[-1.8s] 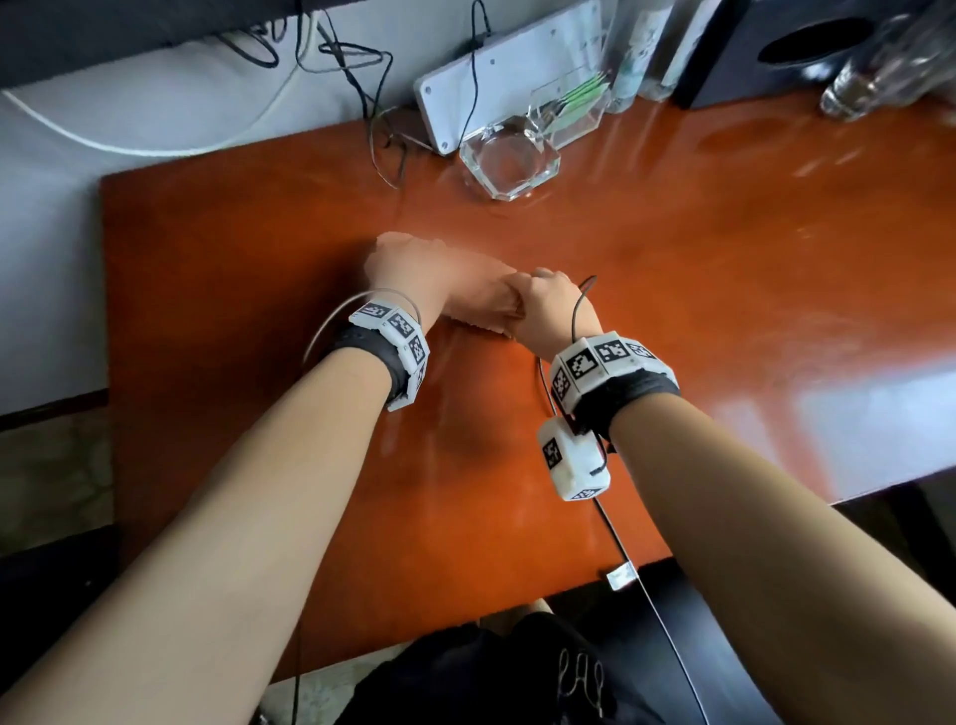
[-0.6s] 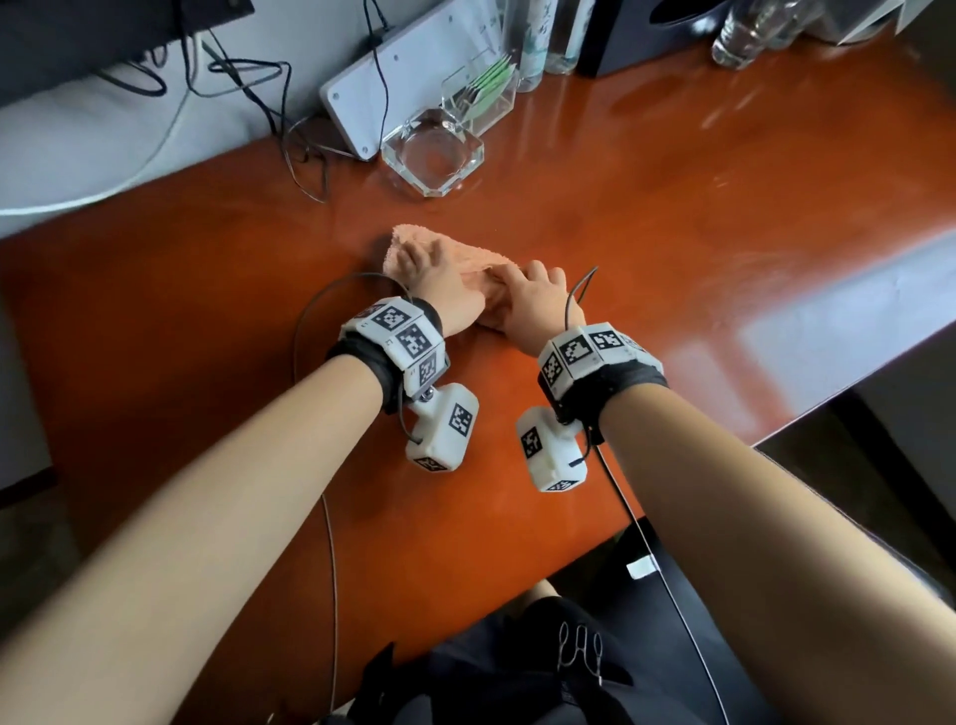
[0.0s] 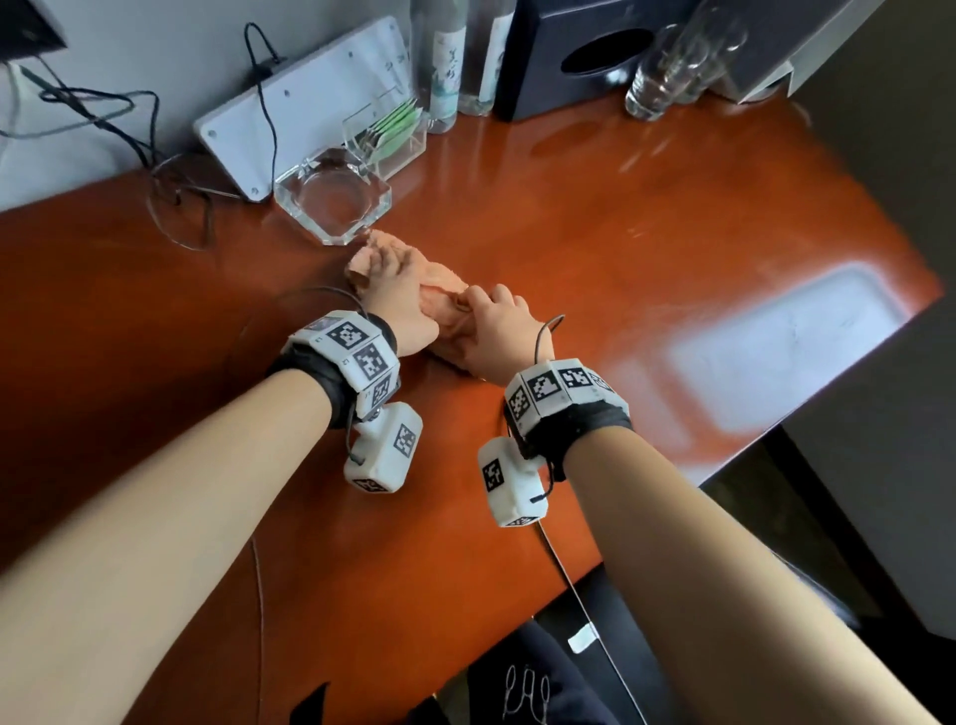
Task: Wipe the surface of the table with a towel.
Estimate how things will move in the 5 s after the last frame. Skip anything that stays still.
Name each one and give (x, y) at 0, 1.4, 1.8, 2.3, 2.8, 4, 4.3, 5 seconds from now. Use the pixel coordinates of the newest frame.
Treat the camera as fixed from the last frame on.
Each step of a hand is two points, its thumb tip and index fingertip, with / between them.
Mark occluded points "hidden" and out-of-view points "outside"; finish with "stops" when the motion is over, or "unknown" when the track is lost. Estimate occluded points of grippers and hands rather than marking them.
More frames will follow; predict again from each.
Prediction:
peach towel: (436, 299) (682, 236) (705, 220) (772, 196) (811, 185) (883, 300) (881, 323) (903, 401)
left hand: (416, 318)/(412, 253) (669, 233)/(679, 180) (692, 219)/(703, 167) (755, 195)/(770, 146) (788, 169)/(807, 134) unknown
right hand: (438, 342)/(464, 298) (692, 261)/(707, 244) (717, 248)/(727, 232) (791, 222)/(787, 200) (827, 197)/(827, 182) (875, 316)/(901, 323) (876, 347)/(904, 347) (912, 425)/(907, 433)

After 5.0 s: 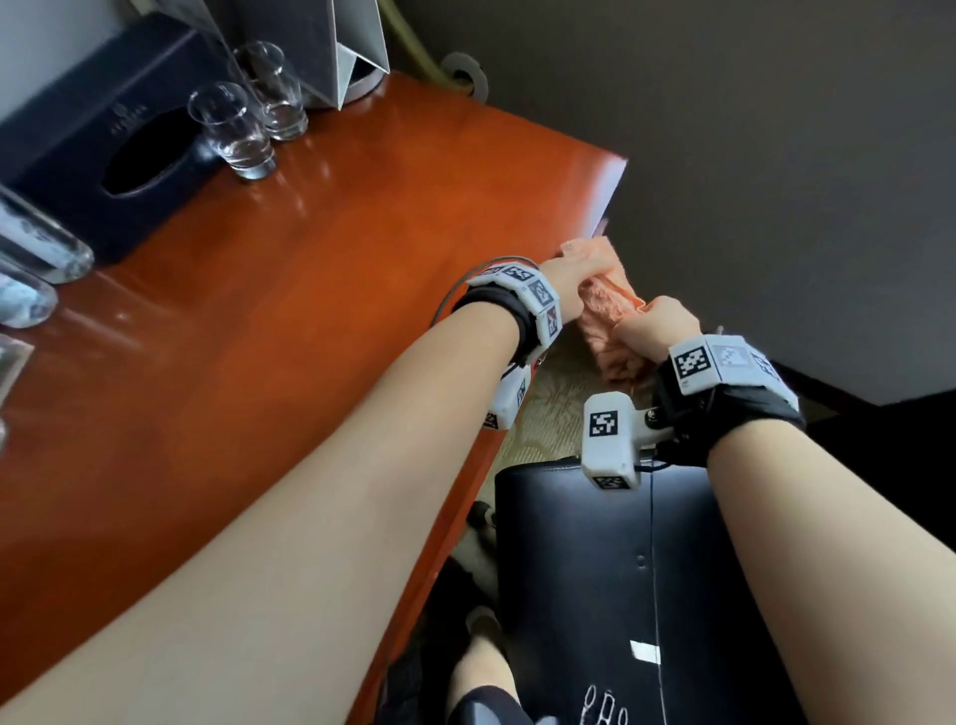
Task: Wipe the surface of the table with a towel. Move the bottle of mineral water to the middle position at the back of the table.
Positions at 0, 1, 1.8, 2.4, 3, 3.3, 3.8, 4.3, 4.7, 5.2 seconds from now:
peach towel: (605, 306) (547, 184) (541, 236) (606, 295) (561, 211) (557, 212) (554, 214) (552, 211) (564, 192) (564, 192)
left hand: (563, 295)/(613, 264) (531, 229)/(538, 205) (531, 245)/(519, 228) (575, 292)/(585, 250) (526, 247)/(512, 215) (517, 232)/(516, 210) (516, 241)/(527, 222) (430, 237)/(445, 226) (287, 222)/(300, 208) (109, 249)/(129, 231)
right hand: (622, 325)/(635, 328) (534, 227)/(551, 201) (550, 214)/(530, 177) (640, 281)/(622, 246) (606, 211)/(602, 162) (576, 216)/(570, 222) (557, 200)/(538, 188) (521, 201)/(505, 189) (405, 202)/(388, 205) (258, 213)/(275, 222)

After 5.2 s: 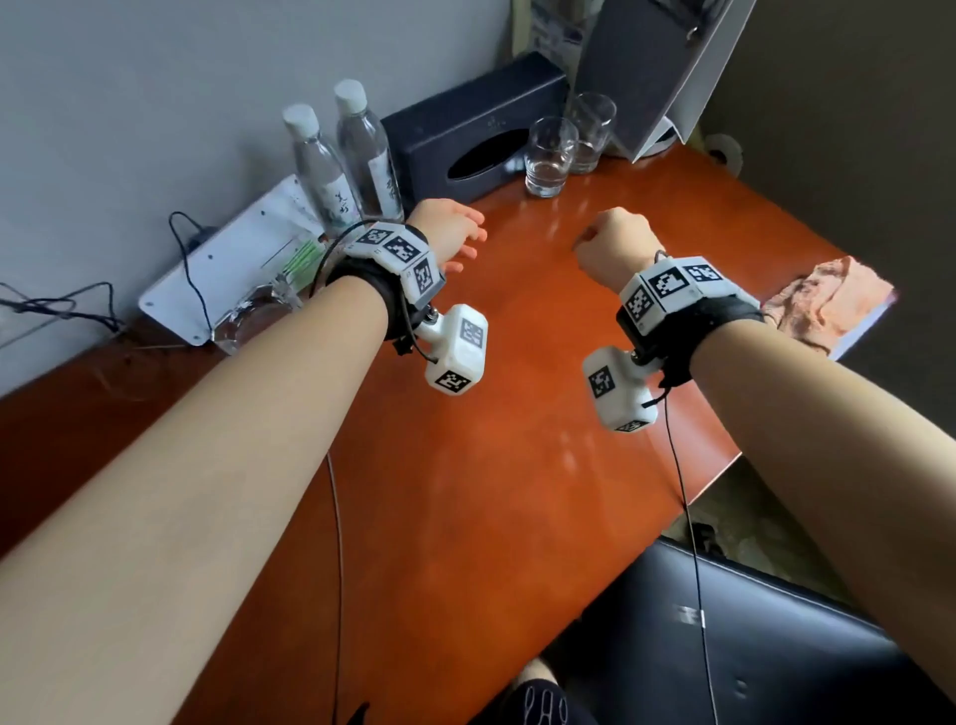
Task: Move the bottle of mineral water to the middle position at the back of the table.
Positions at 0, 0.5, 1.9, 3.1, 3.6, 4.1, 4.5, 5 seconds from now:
clear water bottle with white cap: (323, 176) (323, 176) (335, 192) (159, 228) (71, 372) (32, 459) (58, 462) (80, 455)
clear water bottle with white cap: (369, 157) (369, 157) (379, 181) (295, 194) (186, 311) (161, 385) (164, 403) (180, 401)
left hand: (471, 228)/(480, 217) (346, 185)/(328, 174) (325, 142)/(297, 127) (66, 138)/(45, 162) outside outside outside (24, 415)/outside
right hand: (588, 238)/(585, 247) (469, 209)/(473, 196) (361, 130)/(357, 112) (188, 103)/(202, 81) (32, 287)/(43, 235) (54, 380)/(34, 327) (58, 398)/(40, 354) (78, 388)/(65, 355)

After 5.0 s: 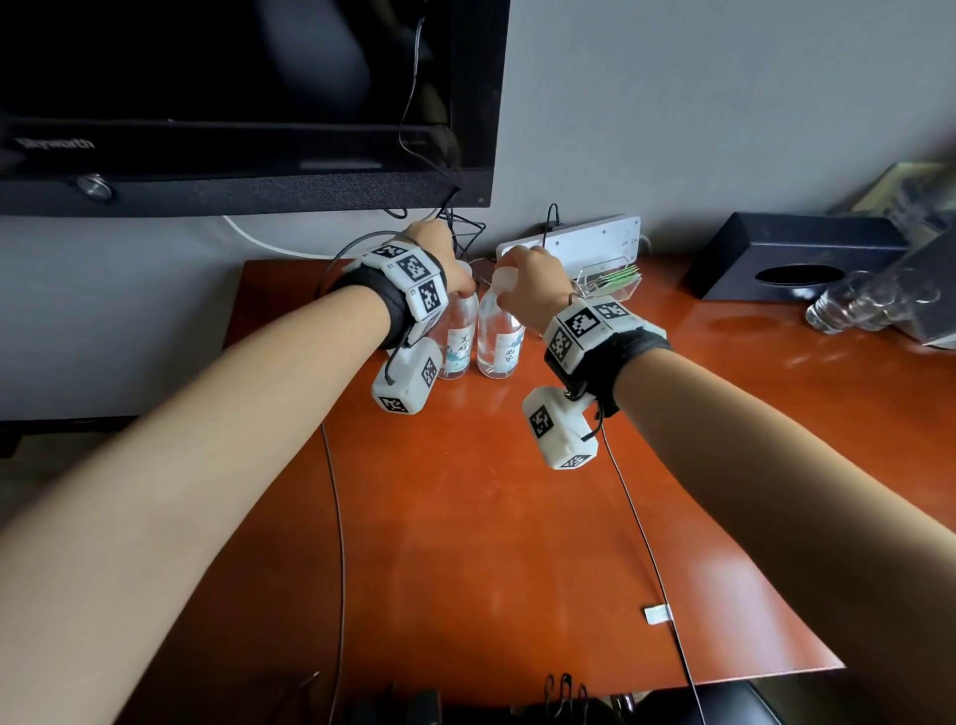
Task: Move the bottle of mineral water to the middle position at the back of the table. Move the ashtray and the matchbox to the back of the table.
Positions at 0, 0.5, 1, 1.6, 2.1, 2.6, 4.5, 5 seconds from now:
clear water bottle with white cap: (500, 327) (502, 326) (504, 326) (500, 315) (497, 305) stops
left hand: (468, 287)/(443, 274) (459, 293)/(442, 282) (468, 298)/(442, 285) (594, 218)/(566, 233) (662, 294)/(662, 305) (659, 296)/(659, 311) unknown
right hand: (508, 289)/(502, 264) (520, 286)/(514, 268) (526, 308)/(521, 253) (615, 315)/(614, 288) (690, 323)/(679, 307) (690, 309)/(675, 298) (623, 286)/(609, 250) (625, 284)/(609, 263)

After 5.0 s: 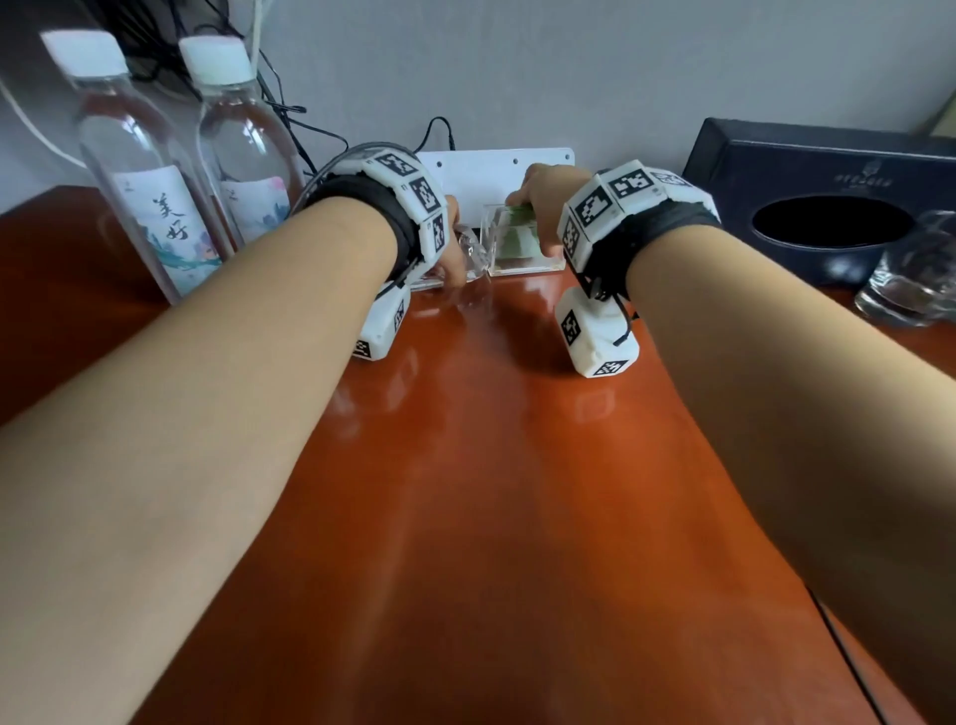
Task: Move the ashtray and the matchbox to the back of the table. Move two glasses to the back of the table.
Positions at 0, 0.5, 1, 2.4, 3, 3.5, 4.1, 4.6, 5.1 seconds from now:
glass ashtray: (451, 260) (460, 286) (469, 315) (202, 389) (198, 415) stops
clear acrylic matchbox holder with green packets: (521, 242) (545, 269) (572, 297) (377, 346) (348, 363) (353, 370) (345, 391) stops
left hand: (453, 283)/(439, 223) (468, 325)/(469, 243) (481, 360)/(489, 259) (175, 462)/(238, 319) (150, 496)/(247, 317) (149, 487)/(243, 312) (165, 488)/(255, 314) (195, 351)/(266, 295) (543, 197)/(584, 177)
right hand: (536, 221)/(520, 201) (568, 249)/(551, 230) (584, 268)/(583, 237) (355, 371)/(371, 342) (249, 379)/(307, 320) (310, 402)/(328, 342) (318, 417)/(299, 351) (316, 382)/(325, 317) (619, 301)/(594, 293)

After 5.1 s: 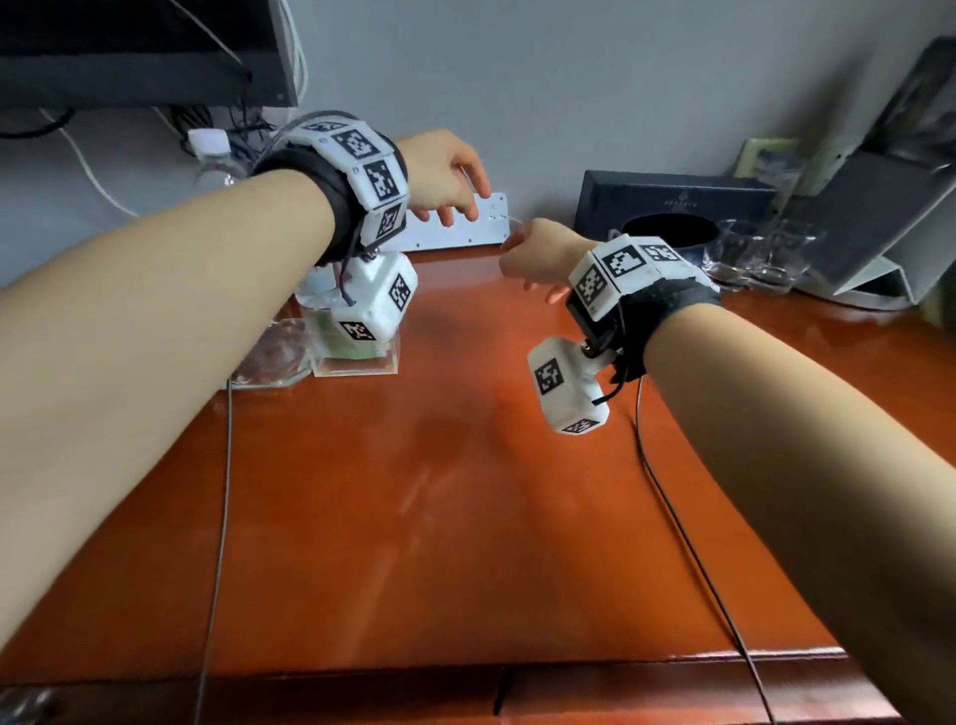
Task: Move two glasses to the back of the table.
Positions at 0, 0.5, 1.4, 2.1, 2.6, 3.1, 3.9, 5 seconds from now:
clear drinking glass: (736, 254) (736, 254) (736, 254) (732, 255) (733, 260) (718, 270) (667, 283) (523, 290)
clear drinking glass: (786, 256) (786, 256) (786, 256) (775, 257) (778, 258) (763, 271) (717, 281) (580, 282)
left hand: (475, 205)/(495, 196) (603, 242)/(623, 237) (732, 258)/(724, 265) (754, 266)/(711, 263) (755, 276)/(708, 260) (747, 289)/(701, 265) (702, 306)/(649, 289) (541, 319)/(502, 282)
right hand: (521, 259)/(512, 263) (655, 260)/(648, 262) (793, 268)/(804, 271) (776, 243)/(820, 242) (771, 250)/(829, 240) (762, 266)/(818, 251) (709, 268)/(773, 253) (571, 270)/(625, 250)

